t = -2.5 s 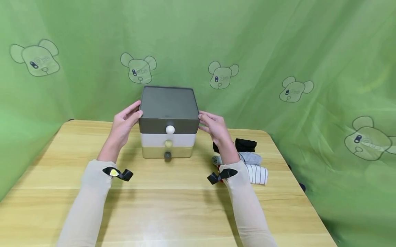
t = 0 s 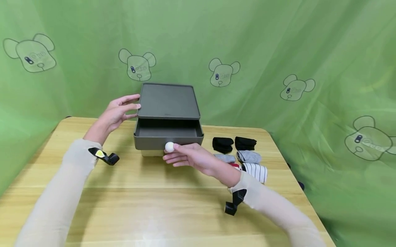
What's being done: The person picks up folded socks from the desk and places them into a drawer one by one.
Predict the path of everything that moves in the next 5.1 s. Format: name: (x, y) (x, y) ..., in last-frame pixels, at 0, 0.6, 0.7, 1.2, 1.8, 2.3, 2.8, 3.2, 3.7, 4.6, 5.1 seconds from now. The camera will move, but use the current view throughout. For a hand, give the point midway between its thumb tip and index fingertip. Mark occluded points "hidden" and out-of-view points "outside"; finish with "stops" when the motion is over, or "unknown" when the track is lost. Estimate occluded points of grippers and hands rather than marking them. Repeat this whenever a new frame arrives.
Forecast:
folded black socks: (223, 145) (223, 145) (223, 145) (223, 145) (223, 145) (223, 145) (223, 145) (216, 145) (222, 144) (222, 141) (213, 118)
right hand: (179, 149) (180, 162) (180, 162) (189, 160) (226, 134) (232, 131) (230, 140) (230, 144) (230, 145) (230, 140) (228, 116)

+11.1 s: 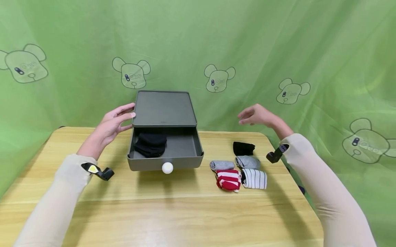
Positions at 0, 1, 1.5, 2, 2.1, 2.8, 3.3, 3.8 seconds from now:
folded black socks: (244, 148) (244, 148) (243, 149) (243, 149) (243, 149) (244, 148) (234, 121) (205, 111)
right hand: (248, 121) (254, 142) (255, 144) (252, 146) (252, 147) (255, 146) (245, 120) (219, 110)

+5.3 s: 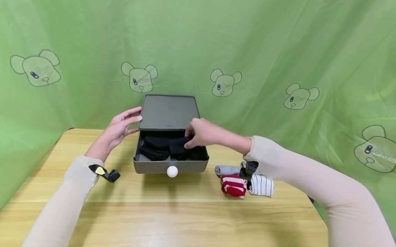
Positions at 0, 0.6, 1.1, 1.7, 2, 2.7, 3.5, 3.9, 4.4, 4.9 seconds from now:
dark gray drawer with white knob: (171, 153) (171, 153) (171, 153) (171, 153) (171, 153) (171, 152) (171, 149) (170, 145) (170, 140) (171, 139)
right hand: (196, 143) (197, 142) (195, 142) (175, 156) (175, 190) (178, 176) (178, 170) (179, 160) (180, 152) (180, 147)

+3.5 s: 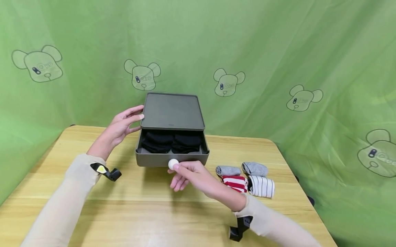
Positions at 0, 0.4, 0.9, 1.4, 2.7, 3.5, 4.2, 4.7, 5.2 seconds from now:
dark gray drawer with white knob: (173, 149) (172, 144) (172, 140) (173, 138) stops
white drawer with yellow knob: hidden hidden (166, 152) (166, 152) (166, 152) (171, 151) (172, 157) (173, 163) (173, 168)
right hand: (180, 169) (181, 160) (182, 151) (182, 147) (186, 155) (181, 153) (181, 163) (182, 177) (181, 189)

